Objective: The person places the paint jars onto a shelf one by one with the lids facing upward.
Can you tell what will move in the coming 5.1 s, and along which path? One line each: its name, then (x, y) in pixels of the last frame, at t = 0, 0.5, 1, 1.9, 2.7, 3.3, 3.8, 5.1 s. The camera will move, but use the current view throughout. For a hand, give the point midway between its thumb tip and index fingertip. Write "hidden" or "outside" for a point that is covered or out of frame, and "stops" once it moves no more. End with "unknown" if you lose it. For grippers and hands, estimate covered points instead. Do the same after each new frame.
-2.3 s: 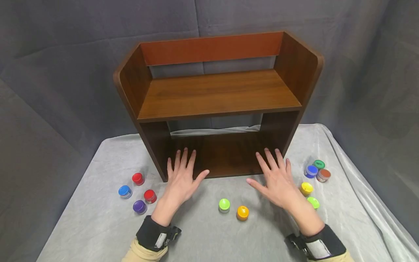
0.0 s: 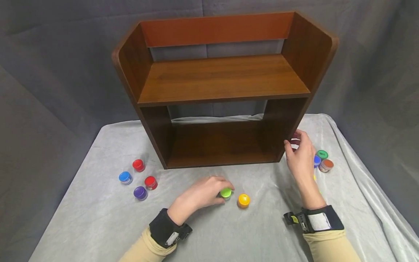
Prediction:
paint jar with lime green lid: (226, 194) (223, 191) (222, 186) (218, 179) (214, 180) (216, 177) (218, 164) (207, 150)
left hand: (229, 193) (226, 190) (225, 183) (221, 178) (218, 179) (219, 177) (221, 164) (212, 149)

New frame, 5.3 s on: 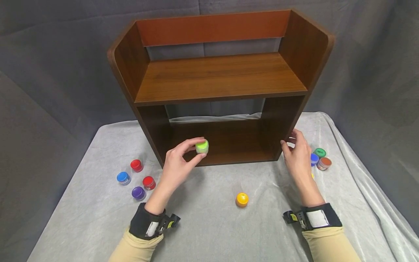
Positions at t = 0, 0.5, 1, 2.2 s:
paint jar with lime green lid: (202, 147) (198, 144) (193, 140) hidden
left hand: (207, 148) (203, 145) (198, 142) unknown

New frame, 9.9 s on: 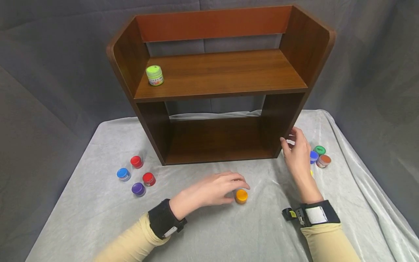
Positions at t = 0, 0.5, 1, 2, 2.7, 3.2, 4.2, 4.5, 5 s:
paint jar with orange lid: (242, 196) (241, 197) (241, 197) (234, 188) (229, 184) (225, 182) (224, 185) stops
left hand: (239, 191) (241, 195) (241, 195) (235, 186) (231, 183) (227, 182) (221, 180) (221, 180) (224, 182)

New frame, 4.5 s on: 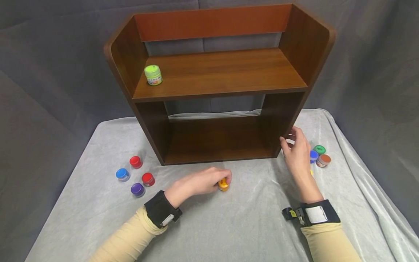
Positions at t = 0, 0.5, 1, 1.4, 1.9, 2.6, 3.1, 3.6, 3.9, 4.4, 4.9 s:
paint jar with orange lid: (223, 185) (223, 185) (223, 185) (223, 185) (223, 185) (225, 180) (227, 171) (227, 165) (226, 162) (225, 156) (218, 141)
left hand: (221, 180) (223, 182) (224, 183) (224, 184) (225, 184) (227, 180) (228, 171) (229, 165) (228, 162) (227, 157) (220, 144)

